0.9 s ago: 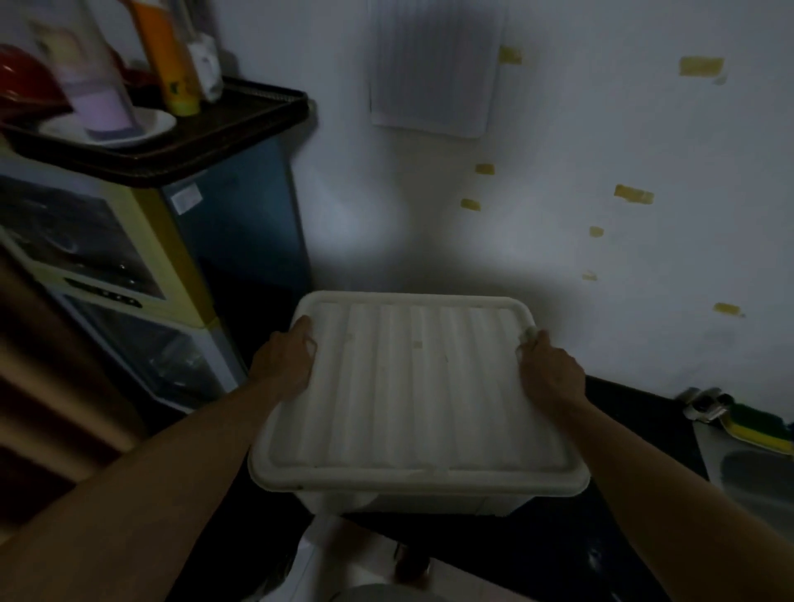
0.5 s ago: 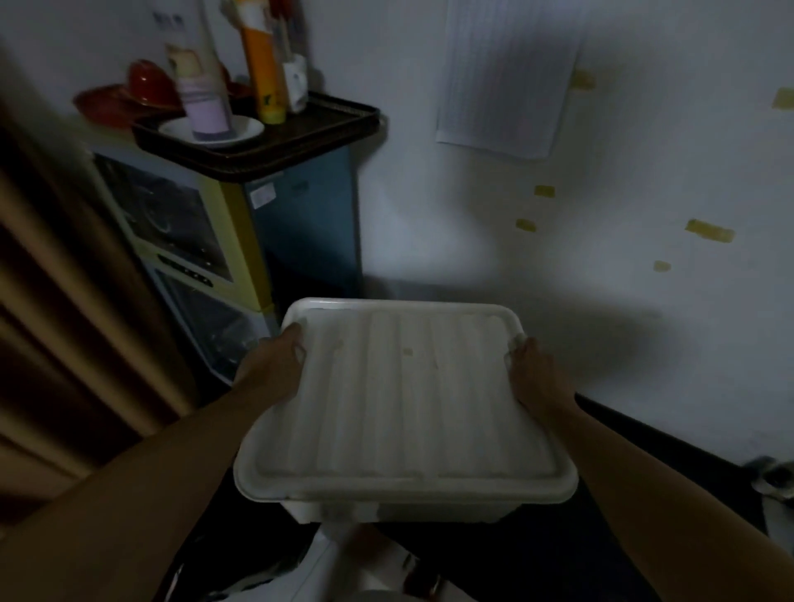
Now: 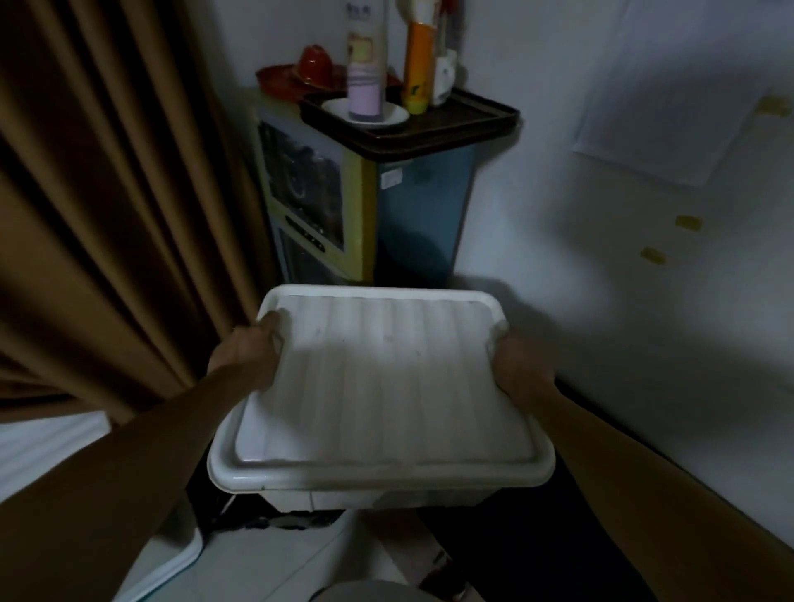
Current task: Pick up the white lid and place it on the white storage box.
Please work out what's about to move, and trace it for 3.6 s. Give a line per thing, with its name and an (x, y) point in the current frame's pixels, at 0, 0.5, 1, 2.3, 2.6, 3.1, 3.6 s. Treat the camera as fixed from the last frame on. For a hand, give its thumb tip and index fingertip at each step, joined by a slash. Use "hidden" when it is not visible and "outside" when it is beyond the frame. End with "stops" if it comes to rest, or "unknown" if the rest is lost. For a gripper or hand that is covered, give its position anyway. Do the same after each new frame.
white plastic storage box with ribbed lid: (385, 382) (195, 423) outside outside outside outside outside
left hand: (272, 343)/(275, 313) (23, 406)/(27, 378) outside outside outside outside outside
right hand: (496, 341)/(506, 338) (318, 329)/(334, 332) (103, 370)/(133, 367) outside outside outside outside

